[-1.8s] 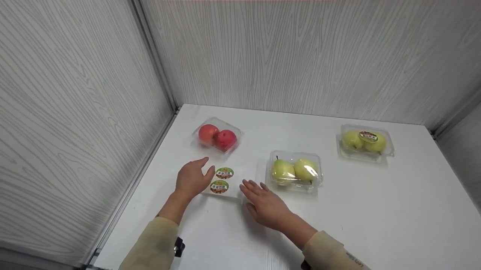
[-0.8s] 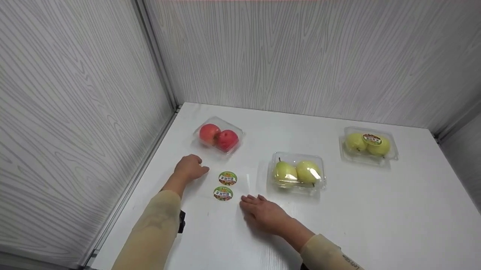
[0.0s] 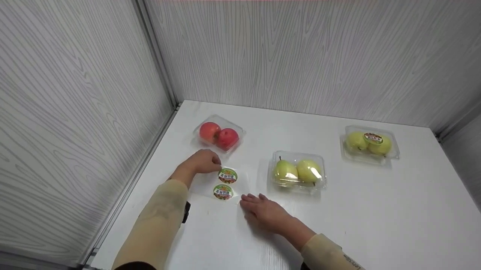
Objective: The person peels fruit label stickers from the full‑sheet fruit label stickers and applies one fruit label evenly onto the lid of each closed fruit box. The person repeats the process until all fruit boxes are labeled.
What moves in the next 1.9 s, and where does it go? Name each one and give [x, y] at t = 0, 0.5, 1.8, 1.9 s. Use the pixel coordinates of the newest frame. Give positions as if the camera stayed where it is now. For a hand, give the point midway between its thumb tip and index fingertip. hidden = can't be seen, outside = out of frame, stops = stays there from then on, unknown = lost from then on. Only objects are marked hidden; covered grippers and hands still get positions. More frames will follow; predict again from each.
white sticker backing sheet: [220, 184] [218, 184] [238, 175] [242, 175]
oval fruit label sticker: [228, 175] [226, 176] [250, 160] [254, 160]
left hand: [217, 164] [218, 164] [237, 147] [241, 146]
right hand: [241, 204] [241, 203] [276, 153] [277, 152]

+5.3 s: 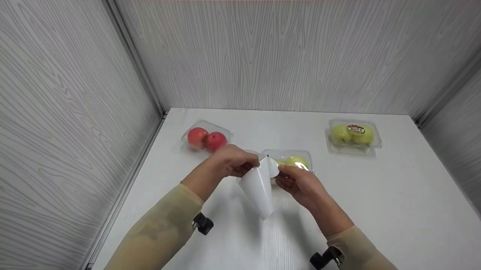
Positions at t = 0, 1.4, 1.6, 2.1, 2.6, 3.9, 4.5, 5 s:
white sticker backing sheet: [257, 187] [243, 179] [242, 173] [249, 164] [236, 176] [235, 177] [240, 183] [240, 183]
oval fruit label sticker: [272, 167] [286, 163] [292, 163] [301, 164] stops
left hand: [254, 162] [240, 154] [239, 148] [235, 146] [218, 162] [210, 165] [216, 159] [242, 148]
right hand: [276, 164] [293, 163] [300, 163] [309, 165] stops

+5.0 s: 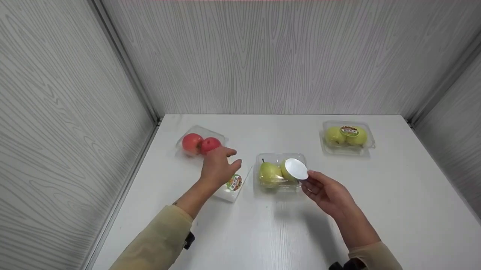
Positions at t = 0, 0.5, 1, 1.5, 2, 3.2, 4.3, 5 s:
oval fruit label sticker: [296, 169] [294, 170] [288, 175] [286, 179] [285, 181] [288, 183] [287, 170] [288, 164]
left hand: [236, 153] [260, 154] [269, 167] [270, 169] [269, 172] [271, 175] [269, 164] [273, 165]
right hand: [304, 169] [303, 169] [295, 172] [292, 175] [291, 176] [291, 178] [304, 162] [297, 161]

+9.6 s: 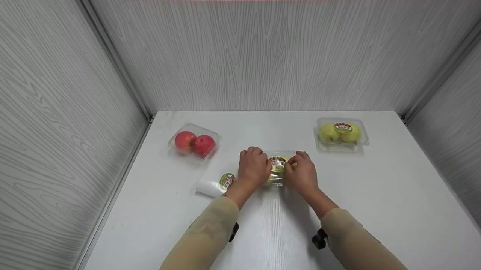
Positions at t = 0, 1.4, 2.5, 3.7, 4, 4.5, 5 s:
left hand: [264, 157] [264, 158] [262, 145] [263, 150] stops
right hand: [285, 162] [285, 162] [284, 146] [283, 149] stops

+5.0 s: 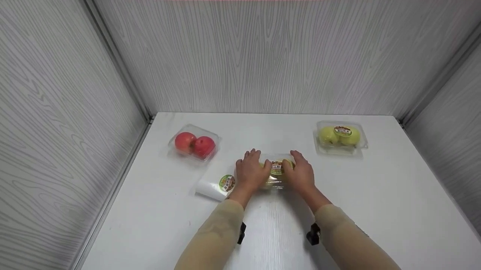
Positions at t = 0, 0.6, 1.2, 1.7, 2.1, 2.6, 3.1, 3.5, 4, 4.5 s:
left hand: [261, 152] [269, 165] [273, 167] [270, 166] [268, 167] [271, 171] [272, 174] [268, 175] [265, 171] [265, 165]
right hand: [285, 152] [279, 162] unknown

